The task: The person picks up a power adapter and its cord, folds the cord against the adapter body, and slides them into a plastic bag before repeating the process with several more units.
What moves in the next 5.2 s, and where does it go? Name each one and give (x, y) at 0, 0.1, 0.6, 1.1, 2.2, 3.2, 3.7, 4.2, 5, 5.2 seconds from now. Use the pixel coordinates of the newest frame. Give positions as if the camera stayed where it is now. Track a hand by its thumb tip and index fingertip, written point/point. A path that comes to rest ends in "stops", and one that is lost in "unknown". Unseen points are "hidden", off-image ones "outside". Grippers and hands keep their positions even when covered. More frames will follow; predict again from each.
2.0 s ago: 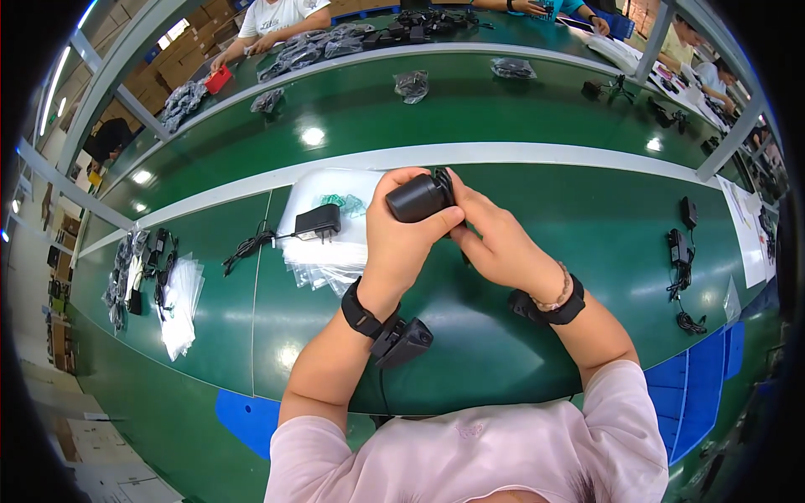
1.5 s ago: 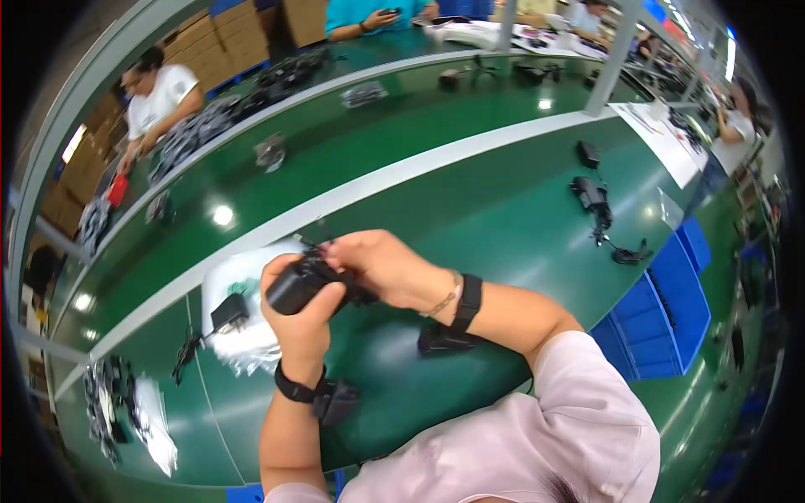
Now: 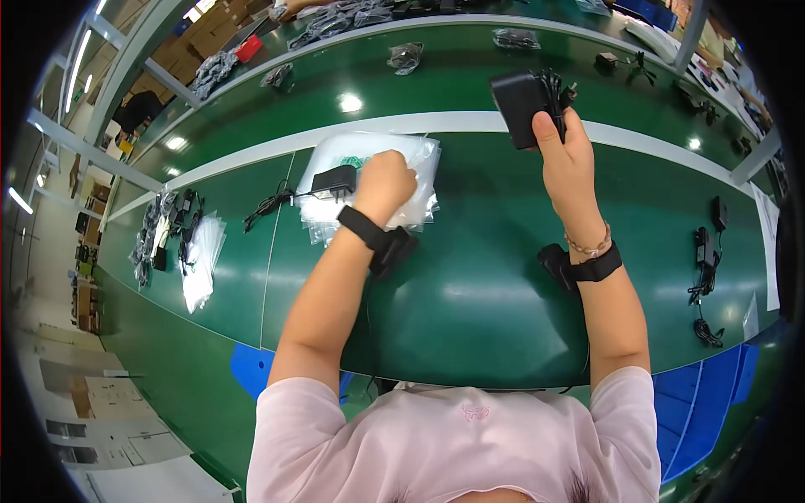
black power adapter with cord: (526, 106) (528, 107) (514, 114) (528, 112) (541, 181) (508, 204) (504, 224) (470, 154) (481, 124) (463, 126)
clear plastic bag: (400, 176) (403, 178) (394, 174) (411, 171) (481, 201) (477, 208) (475, 182) (444, 162) (466, 120) (447, 125)
left hand: (416, 180)/(396, 170) (412, 174)/(389, 173) (396, 164)/(384, 173) (433, 170)/(413, 180) (507, 232)/(487, 229) (485, 172)/(475, 191) (514, 192)/(499, 194) (532, 184)/(518, 184) (497, 218)/(501, 212) (501, 217)/(505, 213)
right hand: (542, 112)/(536, 114) (543, 112)/(537, 112) (530, 121)/(528, 116) (550, 108)/(529, 112) (558, 173)/(540, 183) (519, 206)/(524, 184) (499, 225)/(502, 205) (491, 176)/(494, 130) (499, 136)/(491, 130) (489, 135)/(489, 110)

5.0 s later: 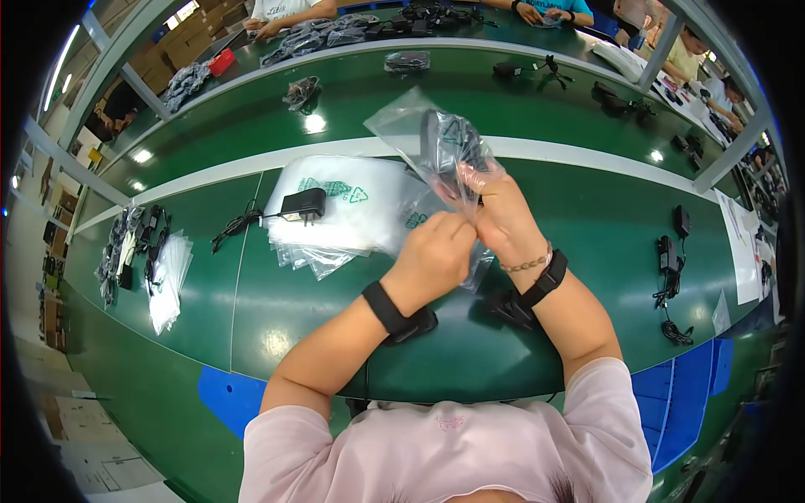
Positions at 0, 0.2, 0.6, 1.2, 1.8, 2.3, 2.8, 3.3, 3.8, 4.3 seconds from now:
black power adapter with cord: (448, 148) (427, 149) (403, 167) (403, 183) (420, 165) (401, 193) (403, 199) (350, 176) (402, 188) (401, 199)
clear plastic bag: (434, 145) (412, 148) (403, 157) (406, 177) (430, 172) (415, 201) (418, 207) (374, 165) (423, 171) (410, 188)
left hand: (462, 239)/(466, 234) (466, 239)/(471, 235) (376, 142)/(379, 142) (404, 176)/(388, 170) (412, 186)/(410, 167) (419, 199)/(423, 181) (424, 213)/(422, 185) (367, 177)/(365, 153) (404, 199)/(379, 155) (424, 199)/(416, 198)
right hand: (465, 160)/(457, 154) (456, 159)/(455, 134) (441, 181)/(436, 144) unknown

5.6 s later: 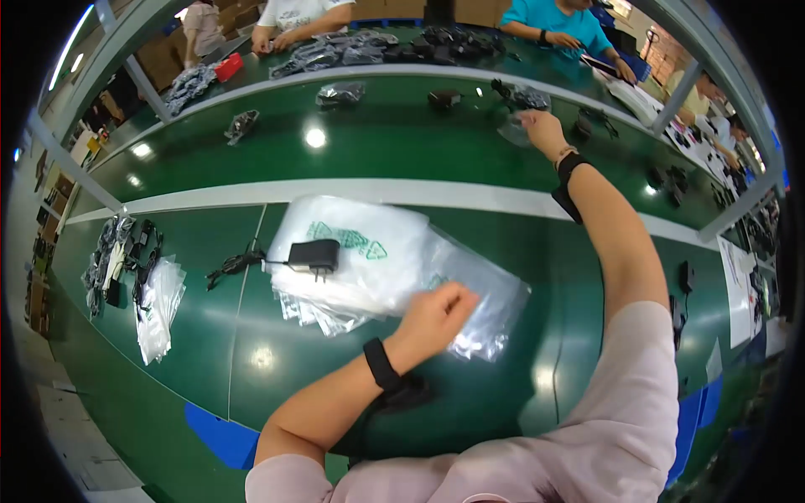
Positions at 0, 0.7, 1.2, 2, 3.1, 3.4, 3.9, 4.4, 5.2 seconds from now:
black power adapter with cord: (516, 128) (443, 124) stops
clear plastic bag: (514, 130) (443, 125) stops
black power adapter with cord: (444, 99) (429, 98) (409, 99) (401, 98) (390, 101) (413, 61) (488, 287) (501, 265) (497, 246)
left hand: (466, 295)/(460, 304) (476, 310)/(469, 317) (481, 310)/(473, 316) (480, 316)/(478, 315) (483, 313)/(479, 313) (476, 299)/(469, 296) (505, 260)/(476, 144) (479, 224)/(477, 188) (510, 247)/(476, 204)
right hand: (518, 122)/(513, 117) (421, 109)/(425, 97) (404, 115)/(406, 86) (398, 118)/(404, 105) (388, 106)/(390, 97) (439, 44)/(439, 44) (553, 229)/(538, 148) (526, 245)/(537, 176) (508, 276)/(517, 210)

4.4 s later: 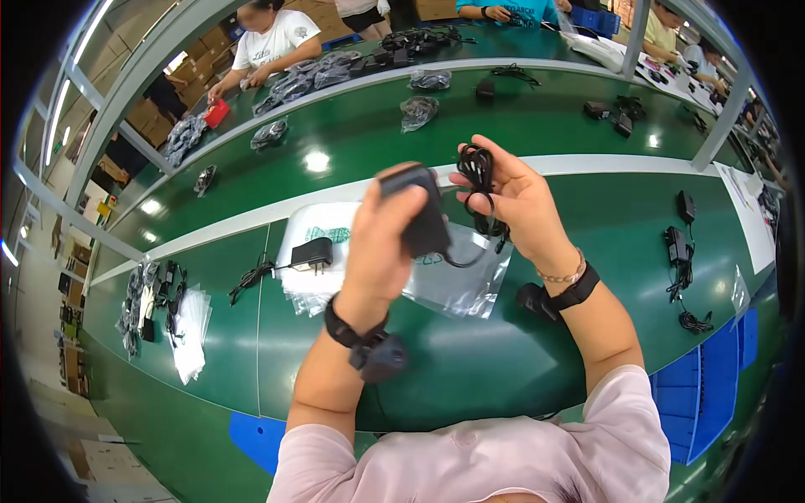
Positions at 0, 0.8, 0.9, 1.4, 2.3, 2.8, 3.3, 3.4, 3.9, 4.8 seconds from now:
black power adapter with cord: (420, 211) (422, 200) (416, 200) (404, 212) (548, 135) (546, 138) (506, 232) (502, 234) (478, 262) (429, 209)
clear plastic bag: (455, 273) (455, 273) (455, 273) (455, 273) (463, 260) (439, 252) (442, 258) (447, 255) (423, 251) (400, 183)
left hand: (404, 186)/(407, 160) (449, 203)/(418, 175) (450, 208)/(415, 177) (438, 218)/(393, 180) (504, 260)/(480, 228) (477, 269)/(449, 271) (501, 285)/(466, 279) (501, 285)/(467, 278) (463, 227)/(458, 243) (479, 241)/(472, 231)
right hand: (473, 200)/(472, 139) (461, 230)/(447, 170) (459, 240)/(441, 179) (473, 189)/(445, 194) (559, 137)/(547, 127) (572, 137)/(556, 118) (529, 222)/(507, 229) (521, 225)/(502, 230) (480, 279)/(486, 241) (453, 225)/(445, 188)

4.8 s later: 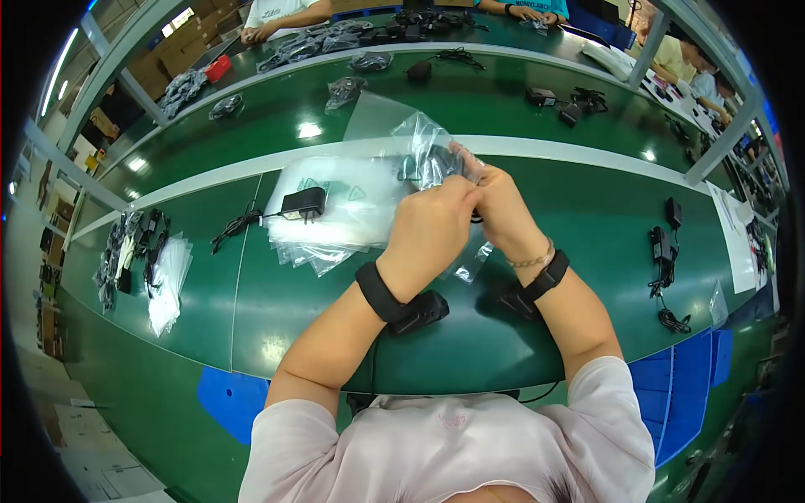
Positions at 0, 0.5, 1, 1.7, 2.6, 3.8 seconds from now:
black power adapter with cord: (429, 167) (384, 195) (396, 184) (393, 188) (362, 175) (406, 191)
clear plastic bag: (400, 145) (377, 189) (392, 175) (400, 192) (387, 155) (406, 185)
left hand: (477, 200)/(471, 190) (491, 197)/(496, 185) (366, 155)/(356, 153) (401, 190)/(409, 174) (374, 178)/(376, 157) (385, 177)/(394, 181)
right hand: (451, 185)/(446, 150) (421, 178)/(420, 130) (408, 200)/(413, 146) (412, 211)/(415, 159) (469, 135)/(460, 123) (426, 173)/(414, 157)

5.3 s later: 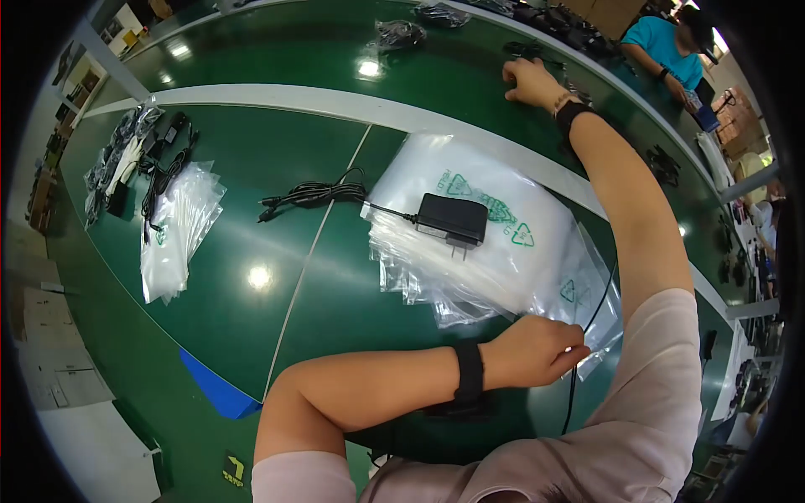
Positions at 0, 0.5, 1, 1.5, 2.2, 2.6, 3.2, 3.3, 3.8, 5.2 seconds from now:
black power adapter with cord: (513, 72) (760, 152) (738, 404) (732, 259) (708, 261) (714, 275) (721, 277) (716, 307) (722, 303) (701, 357)
left hand: (581, 359)/(575, 356) (592, 346)/(590, 341) (725, 340)/(707, 320) (705, 168)/(708, 165) (673, 247)/(646, 208) (678, 255)/(649, 209) (676, 257)/(667, 186) (676, 288)/(676, 224) (672, 280)/(664, 227) (602, 345)/(589, 330)

